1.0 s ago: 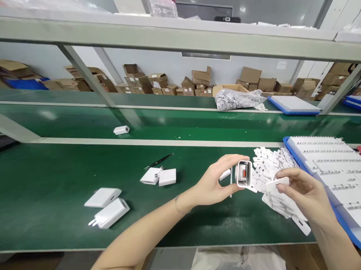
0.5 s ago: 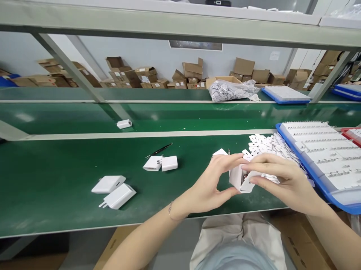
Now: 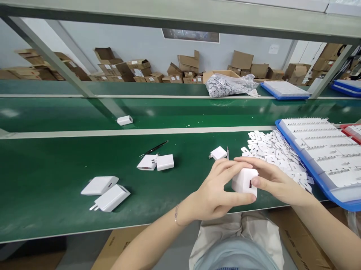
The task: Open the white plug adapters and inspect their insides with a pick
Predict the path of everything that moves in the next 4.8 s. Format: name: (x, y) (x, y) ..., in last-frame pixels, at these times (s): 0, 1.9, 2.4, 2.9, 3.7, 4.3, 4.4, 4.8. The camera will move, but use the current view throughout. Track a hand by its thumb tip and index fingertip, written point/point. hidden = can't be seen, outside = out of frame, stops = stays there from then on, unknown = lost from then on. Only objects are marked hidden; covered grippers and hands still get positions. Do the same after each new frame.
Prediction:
white plug adapter: (244, 183) outside hidden hidden hidden hidden hidden hidden
white plug adapter: (218, 153) (218, 153) (220, 152) (232, 161) (249, 181) (253, 184) (255, 184) (257, 185)
white adapter end cover: hidden hidden hidden hidden (256, 181) (256, 184) (258, 185) (263, 186)
right hand: (247, 181)/(233, 161) outside outside (277, 143)/(279, 145) (256, 178)/(241, 174) (255, 174)/(240, 163) (254, 169)/(238, 164) (250, 176)/(233, 166)

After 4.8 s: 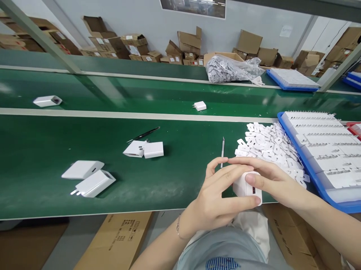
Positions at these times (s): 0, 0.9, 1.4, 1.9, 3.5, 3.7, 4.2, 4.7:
white plug adapter: (247, 187) (225, 180) (210, 183) (203, 157) (206, 187) (210, 189) stops
white adapter end cover: (253, 188) (225, 179) (208, 181) hidden (204, 151) stops
metal pick with silver handle: (222, 151) (222, 151) (225, 144) (246, 135) (243, 182) (243, 191) (240, 195) (238, 197)
left hand: (243, 194)/(257, 203) (227, 198)/(217, 170) (195, 192)/(202, 190) (196, 159)/(212, 154) (208, 194)/(185, 160) (213, 197)/(192, 165) (215, 194)/(201, 166) (215, 196)/(202, 166)
right hand: (239, 177)/(222, 162) (240, 153)/(229, 150) (233, 138)/(223, 143) (239, 128)/(237, 132) (231, 184)/(218, 177) (226, 188)/(222, 182) (222, 190)/(217, 188) (220, 188)/(214, 190)

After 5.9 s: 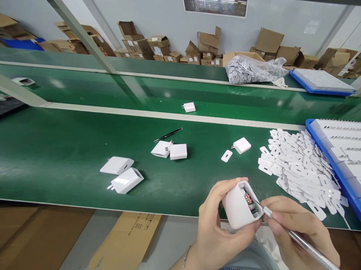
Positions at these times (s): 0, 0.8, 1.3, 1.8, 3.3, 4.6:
white plug adapter: (242, 205) (247, 201) (208, 177) (192, 176) (199, 198) (241, 180)
white adapter end cover: (227, 155) (227, 155) (227, 155) (227, 155) (215, 158) (249, 193)
white plug adapter: (189, 107) (189, 107) (189, 107) (216, 106) (239, 141) (239, 141)
metal pick with silver handle: (299, 239) (309, 224) (243, 138) (223, 111) (256, 141) (256, 141)
left hand: (257, 216)/(244, 184) (245, 209)/(250, 190) (208, 183)/(206, 168) (196, 174)/(188, 168) (208, 206)/(195, 180) (247, 197)/(234, 165)
right hand: (265, 222)/(269, 224) (258, 203)/(265, 217) (222, 112)/(219, 113) (219, 119)/(216, 112) (217, 157)/(211, 156) (248, 192)/(237, 168)

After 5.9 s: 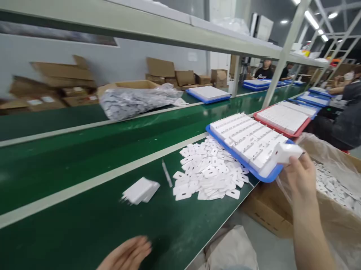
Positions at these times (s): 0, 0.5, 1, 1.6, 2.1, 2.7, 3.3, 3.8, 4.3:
white plug adapter: (288, 153) (270, 168) hidden hidden hidden hidden hidden hidden hidden
white plug adapter: (137, 191) (137, 191) (137, 191) (94, 258) outside outside outside outside (137, 250)
right hand: (285, 155)/(286, 148) (273, 170)/(267, 167) (261, 175)/(256, 165) (180, 185)/(177, 187) outside outside outside/(105, 260) outside/(112, 265) (147, 263)/outside

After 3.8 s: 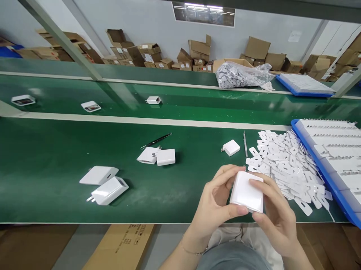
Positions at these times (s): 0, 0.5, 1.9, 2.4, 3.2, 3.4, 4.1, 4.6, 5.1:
white plug adapter: (231, 148) (231, 148) (231, 146) (232, 174) (233, 185) (236, 185) (237, 190) (237, 189) (240, 195)
white plug adapter: (247, 192) (255, 185) hidden hidden hidden hidden hidden hidden hidden
white adapter end cover: (246, 208) (257, 200) hidden hidden hidden hidden hidden hidden hidden
white adapter end cover: hidden hidden hidden hidden (271, 172) (254, 194) (247, 198) (240, 195) (241, 198)
left hand: (252, 213)/(247, 170) (260, 199)/(251, 168) (239, 151)/(233, 144) (239, 184)/(231, 163) (239, 193)/(223, 174) (240, 191)/(229, 176) (239, 199)/(241, 200) (237, 195)/(242, 200) (238, 193)/(239, 201)
right hand: (251, 209)/(249, 183) (261, 199)/(248, 187) unknown

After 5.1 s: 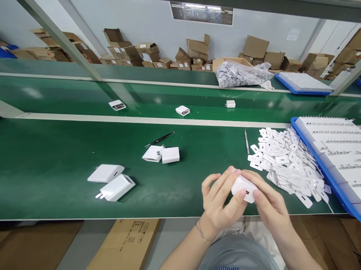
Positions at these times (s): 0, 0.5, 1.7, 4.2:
white plug adapter: (244, 189) (248, 192) (282, 181) hidden
white adapter end cover: (246, 191) (251, 195) (284, 195) hidden
white plug adapter: (230, 103) (230, 103) (230, 103) (221, 101)
left hand: (242, 187)/(244, 193) (248, 194)/(249, 196) (289, 195)/(277, 167) (226, 118)/(230, 102)
right hand: (252, 190)/(240, 175) (250, 200)/(245, 179) (287, 195)/(277, 182) unknown

